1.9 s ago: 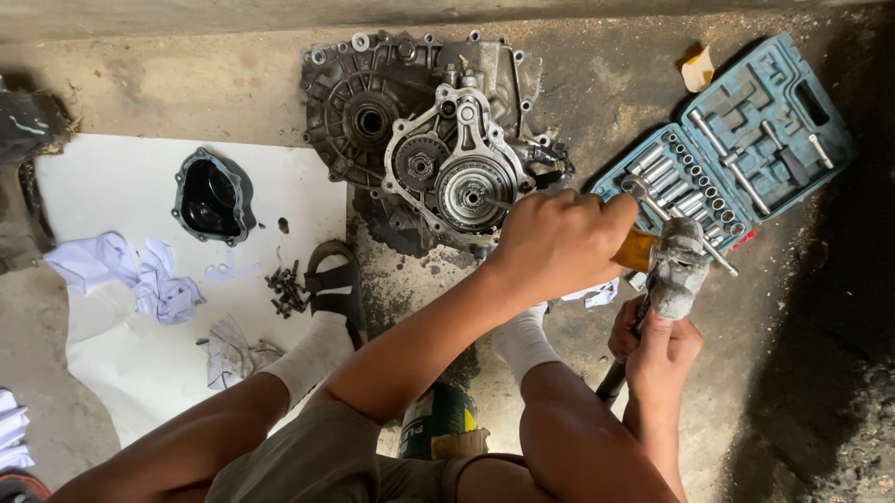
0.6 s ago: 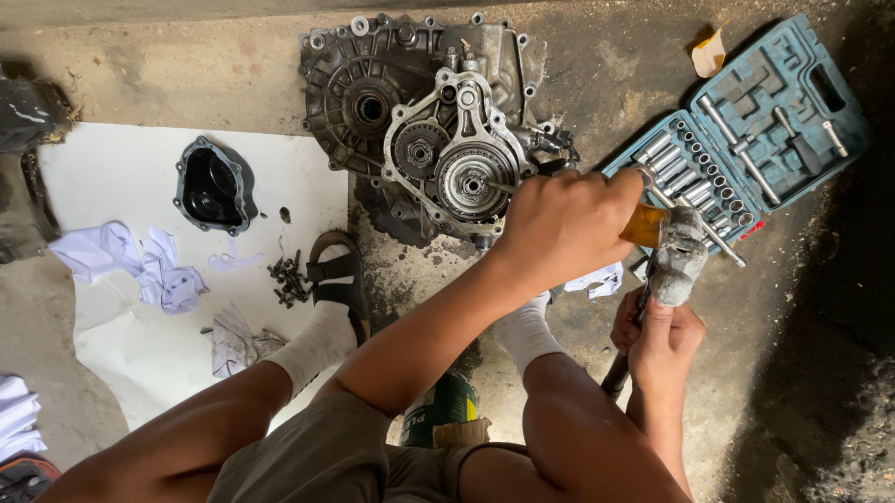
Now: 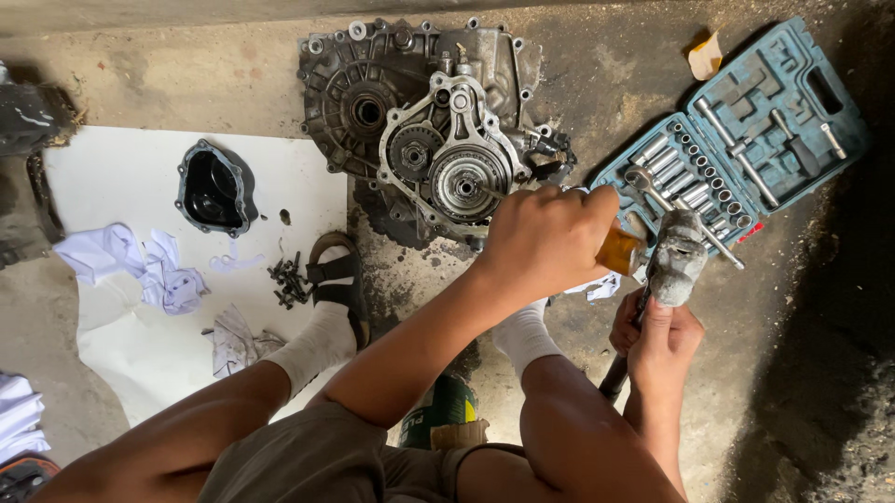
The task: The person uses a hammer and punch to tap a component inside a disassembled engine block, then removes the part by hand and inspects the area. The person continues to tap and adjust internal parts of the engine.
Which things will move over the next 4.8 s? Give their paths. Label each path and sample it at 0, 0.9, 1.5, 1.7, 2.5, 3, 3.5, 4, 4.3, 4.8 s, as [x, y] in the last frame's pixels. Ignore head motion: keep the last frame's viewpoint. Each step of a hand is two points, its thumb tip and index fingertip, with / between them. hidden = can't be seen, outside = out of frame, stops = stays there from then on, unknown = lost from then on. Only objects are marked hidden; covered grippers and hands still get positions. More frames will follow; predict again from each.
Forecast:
ball-peen hammer with black grip: [663, 286] [674, 316] [651, 324] [703, 338] outside [686, 450] [605, 275] [601, 286] [602, 285] [597, 446]
amber-handled screwdriver (punch): [566, 229] [559, 245] [567, 242] [557, 257] [454, 349] [431, 267] [445, 243] [442, 256] [443, 257] [454, 297]
left hand: [604, 246]/[587, 226] [596, 250]/[584, 239] [595, 234]/[591, 230] [594, 259]/[590, 245] [466, 370]/[478, 356] [436, 291]/[428, 271] [448, 269]/[442, 248] [437, 283]/[434, 263] [442, 279]/[438, 258] [462, 301]/[480, 297]
right hand: [663, 294]/[632, 315] [657, 322]/[634, 325] [625, 329]/[619, 330] [701, 337]/[662, 345] outside [852, 438]/[704, 410] [658, 208]/[658, 248] [642, 224]/[652, 254] [646, 220]/[654, 249] [658, 356]/[659, 385]

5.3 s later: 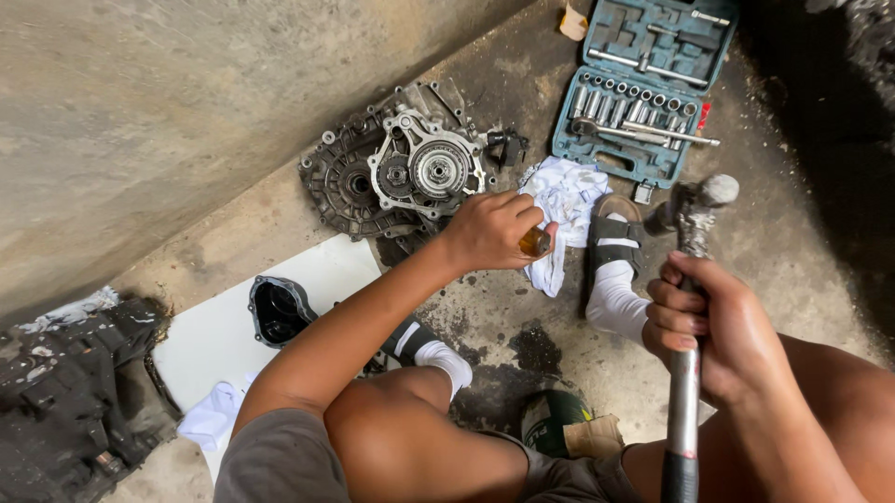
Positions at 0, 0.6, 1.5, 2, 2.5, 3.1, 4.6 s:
ball-peen hammer with black grip: [687, 321] [684, 324] [666, 327] [577, 261] [585, 245] [589, 246] [679, 262]
amber-handled screwdriver (punch): [510, 228] [506, 219] [510, 205] [518, 203] [519, 188] [525, 188] [550, 191]
left hand: [556, 230]/[526, 227] [558, 221]/[527, 221] [560, 222]/[530, 206] [559, 190]/[538, 198] [561, 182]/[544, 178] [577, 177]/[550, 182] [601, 198]/[572, 191]
right hand: [677, 257]/[691, 279] [675, 278]/[688, 308] [650, 283]/[653, 312] [576, 264]/[566, 284] [576, 259]/[565, 273] [582, 256]/[567, 272] [696, 270]/[648, 278]

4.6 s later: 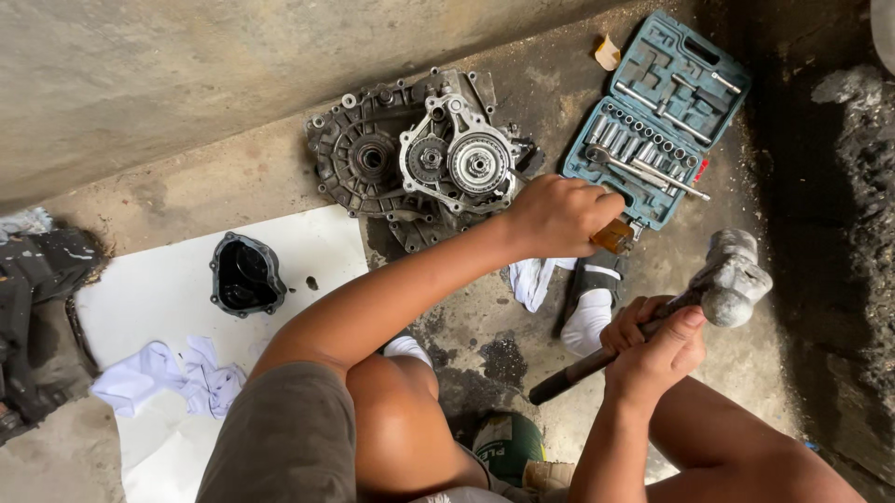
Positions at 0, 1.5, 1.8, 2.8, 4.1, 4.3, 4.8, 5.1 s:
ball-peen hammer with black grip: [685, 305] [519, 281] [560, 281] [607, 257] [623, 267] [625, 265] [624, 262] [632, 244]
amber-handled screwdriver (punch): [571, 212] [399, 232] [437, 352] [549, 272] [569, 198] [569, 197] [569, 197] [563, 199]
left hand: [617, 230]/[592, 217] [441, 232]/[439, 224] [496, 336]/[456, 345] [578, 277]/[541, 284] [635, 210]/[590, 193] [634, 209]/[592, 194] [637, 216]/[591, 195] [613, 182]/[590, 192]
right hand: [705, 315]/[649, 313] [525, 232]/[527, 244] [555, 228]/[564, 230] [577, 236]/[592, 257] [613, 244]/[600, 261] [619, 239]/[603, 264] [609, 245]/[602, 260] [628, 249]/[622, 268]

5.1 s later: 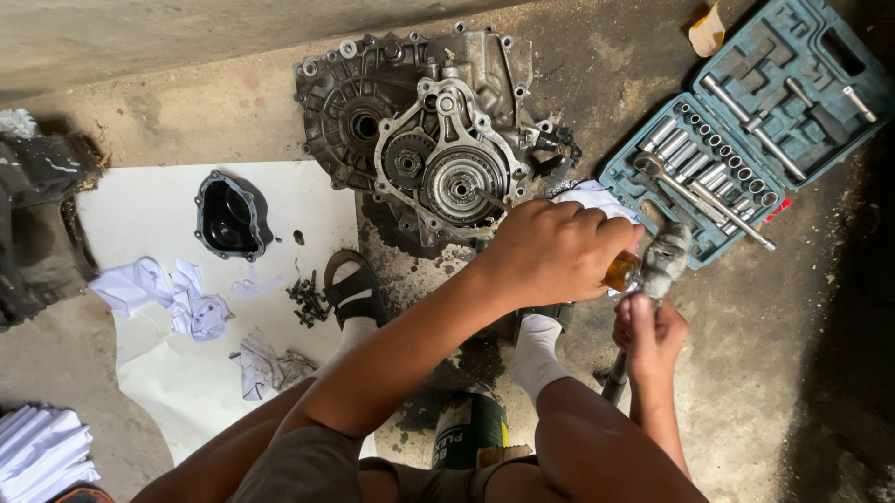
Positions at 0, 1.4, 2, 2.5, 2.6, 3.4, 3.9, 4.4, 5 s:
ball-peen hammer with black grip: [649, 291] [658, 324] [651, 336] [647, 330] [671, 329] [676, 319] [701, 331] [693, 322] [632, 307]
amber-handled screwdriver (punch): [566, 240] [564, 233] [565, 225] [568, 222] [568, 218] [554, 201] [576, 219] [568, 227] [563, 232]
left hand: [634, 239]/[603, 240] [617, 249]/[605, 238] [615, 235]/[604, 231] [615, 232]/[601, 228] [612, 224]/[601, 221] [600, 191]/[585, 199] [619, 227]/[606, 221] [612, 242]/[599, 233] [605, 233]/[586, 236]
right hand: [641, 297]/[628, 313] [652, 341]/[626, 330] [645, 348]/[624, 338] [648, 342]/[629, 327] [667, 339]/[639, 324] [657, 330]/[633, 325] [706, 363]/[659, 336] [686, 357]/[647, 338] [630, 327]/[621, 320]

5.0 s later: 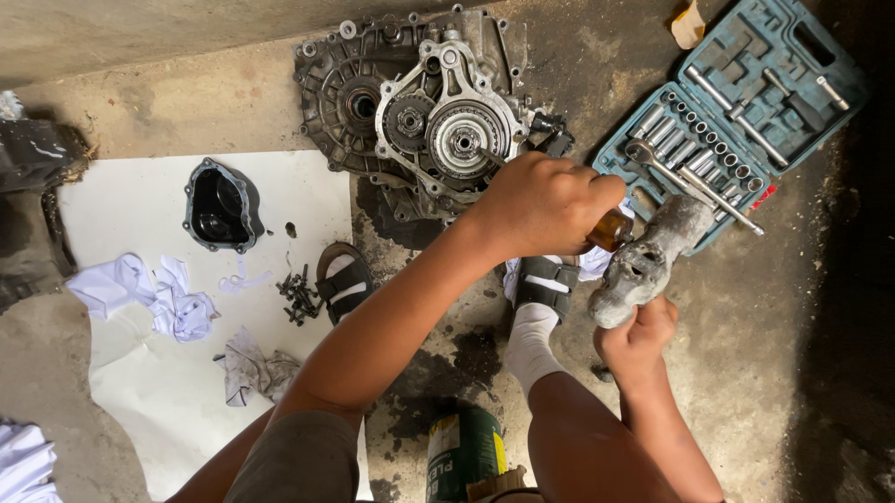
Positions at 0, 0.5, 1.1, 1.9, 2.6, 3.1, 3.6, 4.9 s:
ball-peen hammer with black grip: [633, 279] [703, 286] [706, 301] [759, 383] [726, 296] [696, 279] [691, 276] [675, 276]
amber-handled screwdriver (punch): [564, 200] [557, 183] [565, 199] [568, 191] [575, 181] [571, 184] [572, 172] [578, 171]
left hand: [605, 199]/[587, 202] [588, 184]/[585, 178] [596, 192]/[586, 202] [586, 183]/[584, 196] [617, 179]/[601, 183] [595, 179]/[593, 184] [617, 177]/[606, 163] [609, 161]/[608, 163]
right hand: [632, 299]/[622, 295] [679, 301]/[654, 299] [698, 327]/[654, 314] [819, 435]/[716, 362] [732, 324]/[675, 308] [706, 302]/[652, 305] [691, 298]/[643, 302] [681, 297]/[636, 304]

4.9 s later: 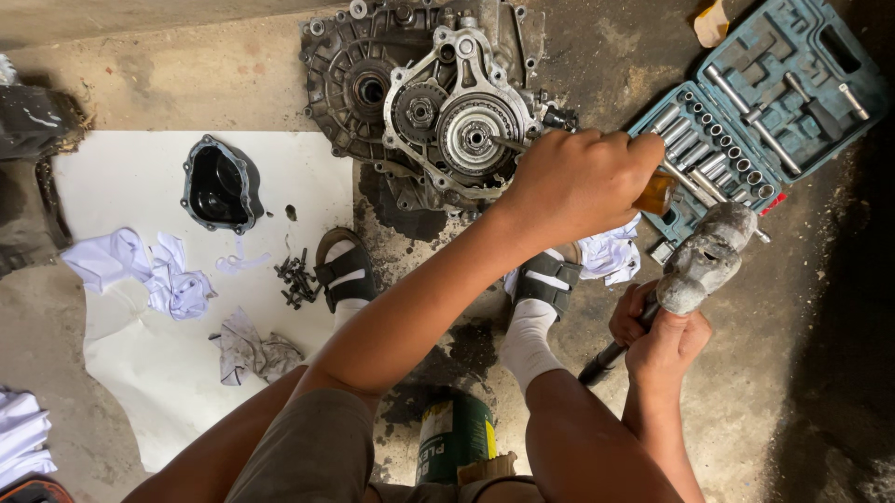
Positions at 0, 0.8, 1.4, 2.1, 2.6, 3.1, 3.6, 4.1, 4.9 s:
ball-peen hammer with black grip: [681, 284] [675, 280] [722, 241] [832, 267] [702, 283] [643, 306] [620, 291] stops
amber-handled screwdriver (punch): [590, 170] [592, 161] [596, 148] [624, 189] [473, 155] [419, 160] [376, 174] [403, 176] [399, 170]
left hand: [622, 162]/[622, 165] [629, 162]/[625, 154] [632, 136]/[627, 140] [661, 182]/[648, 184] [555, 162]/[496, 99] [491, 179]/[435, 92] [444, 191]/[424, 119] [476, 180]/[442, 119] [458, 186]/[452, 126]
right hand: [686, 306]/[638, 309] [682, 302]/[635, 305] [763, 234]/[700, 255] [889, 251]/[796, 276] [755, 243]/[693, 278] [658, 256]/[634, 297] [610, 255]/[618, 278] [576, 211]/[593, 171] [480, 191]/[489, 118]

